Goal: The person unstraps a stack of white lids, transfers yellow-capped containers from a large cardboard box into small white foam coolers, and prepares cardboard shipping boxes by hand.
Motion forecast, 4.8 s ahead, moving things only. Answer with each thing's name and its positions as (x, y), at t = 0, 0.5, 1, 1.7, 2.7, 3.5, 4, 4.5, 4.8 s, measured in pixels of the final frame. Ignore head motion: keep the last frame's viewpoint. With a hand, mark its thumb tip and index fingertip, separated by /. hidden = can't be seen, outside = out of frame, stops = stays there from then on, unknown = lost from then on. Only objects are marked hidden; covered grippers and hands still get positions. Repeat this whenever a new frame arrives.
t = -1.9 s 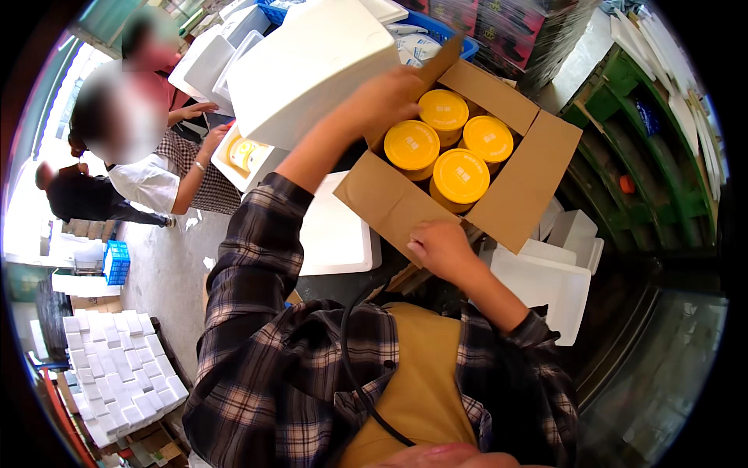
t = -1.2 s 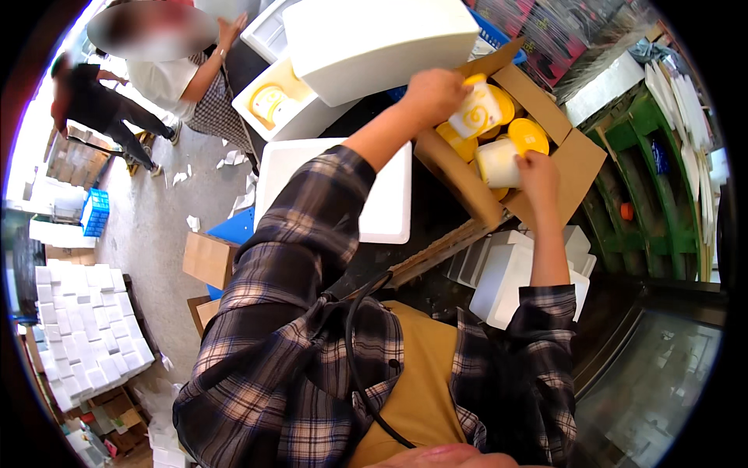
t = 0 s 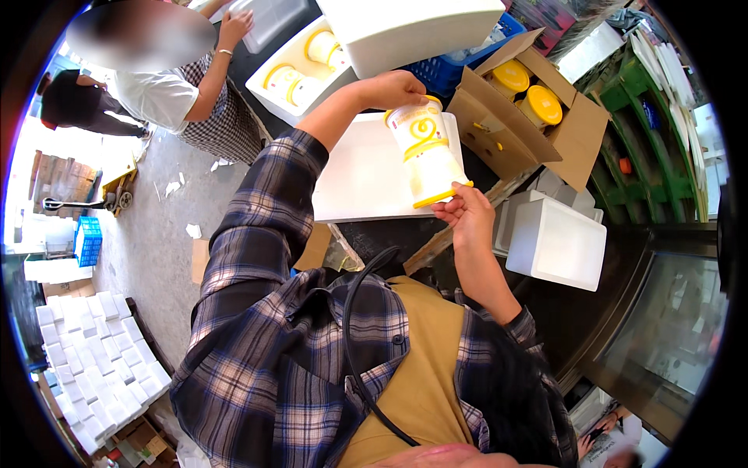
white foam cooler: (380, 167) (380, 167) (380, 167) (380, 167) (380, 167) (380, 167) (380, 167) (380, 167) (366, 134)
yellow-lidded white tub: (417, 129) (424, 135) (414, 145) stops
yellow-lidded white tub: (436, 175) (433, 182) (425, 191) stops
yellow-lidded white tub: (508, 80) (508, 80) (508, 80) (508, 80) (499, 82) (330, 136) (347, 133) (293, 69) (293, 69)
yellow-lidded white tub: (541, 106) (541, 106) (541, 106) (541, 106) (534, 115) (474, 124) (346, 184) (357, 166) (357, 166)
left hand: (429, 102)/(418, 107) (433, 112)/(429, 96) (395, 201)/(397, 193) (406, 180)/(391, 182) (499, 85)/(498, 84) (321, 94)/(322, 98) (345, 108)/(344, 112) (347, 203)/(352, 166) (345, 195)/(350, 166)
right hand: (456, 183)/(455, 193) (438, 208)/(444, 208) (454, 206)/(455, 186) (559, 139)/(563, 133) (530, 99)/(521, 91) (513, 141)/(518, 131) (361, 208)/(357, 204) (458, 202)/(463, 201) (432, 169)/(438, 160)

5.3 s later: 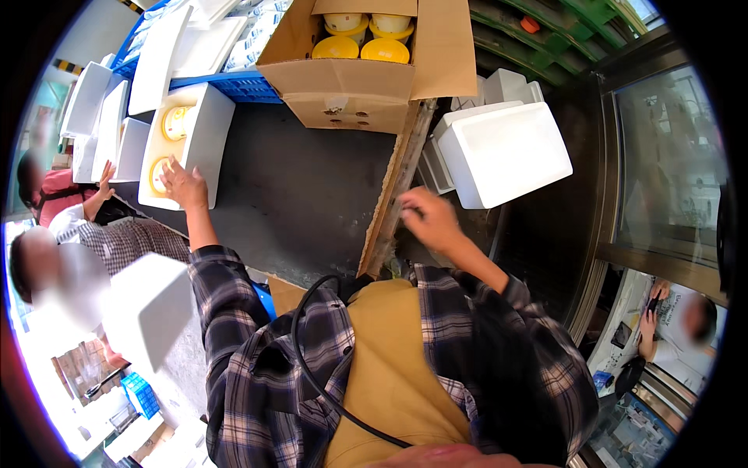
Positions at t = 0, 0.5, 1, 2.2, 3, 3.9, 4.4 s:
brown cardboard box: (362, 68) (362, 68) (362, 68) (371, 52) stops
white foam cooler: (185, 146) (174, 184) stops
white foam cooler: (503, 154) (511, 159) (247, 150) (276, 197) stops
yellow-lidded white tub: (335, 49) (335, 49) (335, 49) (335, 49) (309, 29) (221, 175) (235, 151)
yellow-lidded white tub: (385, 51) (385, 51) (385, 51) (385, 51) (368, 94) (288, 191) (277, 167)
left hand: (196, 170)/(173, 158) (274, 252)/(253, 239) (199, 316)/(180, 285) (349, 44)/(345, 40) (305, 58)/(268, 17) (195, 173)/(200, 170) (213, 133)/(217, 131)
right hand: (407, 213)/(408, 197) (503, 181)/(514, 178) (332, 299)/(296, 291) (374, 151)/(359, 134) (377, 97)/(372, 86) (328, 155)/(329, 171) (297, 145)/(301, 164)

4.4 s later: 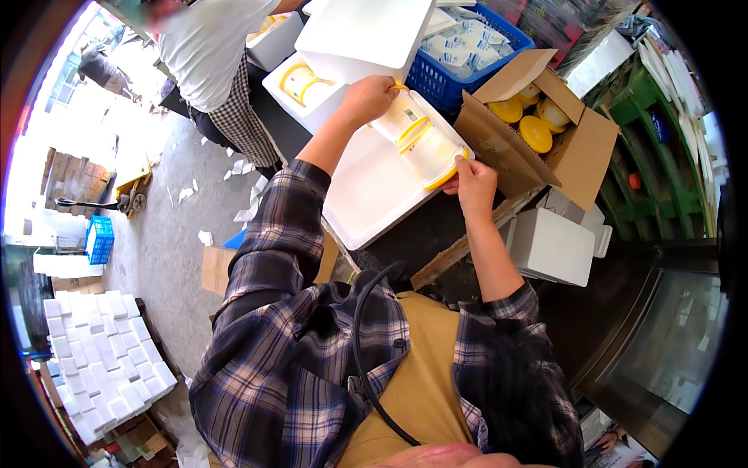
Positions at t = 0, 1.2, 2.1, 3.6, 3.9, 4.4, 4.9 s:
white foam cooler: (386, 173) (386, 173) (386, 173) (342, 107) (349, 76) stops
white foam cooler: (365, 35) (365, 35) (365, 35) (201, 89) (347, 159) (395, 195) (395, 195)
yellow-lidded white tub: (399, 117) (345, 69) stops
yellow-lidded white tub: (435, 157) hidden (378, 87) (378, 87) (378, 87) (378, 87) hidden
yellow-lidded white tub: (505, 110) (501, 110) (337, 149) (312, 94) stops
yellow-lidded white tub: (535, 133) (525, 137) (400, 195) (342, 111) (342, 111) (342, 111) hidden
left hand: (394, 89)/(392, 90) (495, 120)/(500, 99) (312, 123)/(316, 129) (176, 220)/(158, 181) (263, 282)/(255, 245) (435, 142)/(446, 124) (478, 71)/(477, 54)
right hand: (459, 153)/(449, 169) (513, 146)/(517, 143) (438, 181)/(428, 190) (349, 117)/(356, 136) (388, 136)/(387, 146) (591, 136)/(579, 129) (568, 81)/(568, 72)

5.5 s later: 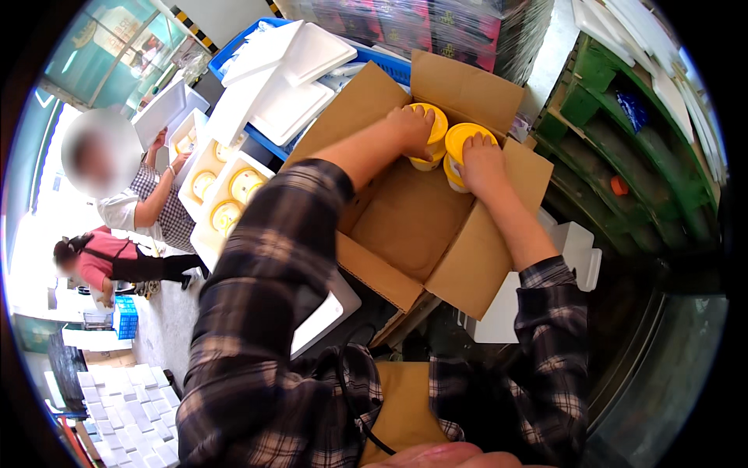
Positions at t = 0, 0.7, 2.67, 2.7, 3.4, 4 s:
yellow-lidded white tub: (425, 129) (232, 220) hidden hidden (288, 284) (288, 284)
yellow-lidded white tub: (470, 147) (431, 285) hidden hidden (292, 326) (292, 326)
yellow-lidded white tub: (425, 159) (425, 159) (434, 152) (430, 154) (223, 301) (258, 311)
yellow-lidded white tub: (457, 178) (457, 178) (471, 162) (469, 161) (305, 307) (268, 344)
left hand: (428, 149)/(425, 110) (192, 212)/(211, 218) (427, 153)/(419, 146) (425, 152)/(417, 146) (206, 281)/(217, 275) (241, 281)/(236, 275)
right hand: (458, 160)/(472, 145) (458, 265)/(443, 257) (454, 168)/(456, 165) (454, 166)/(455, 164) (343, 312)/(343, 311) (276, 344)/(288, 361)

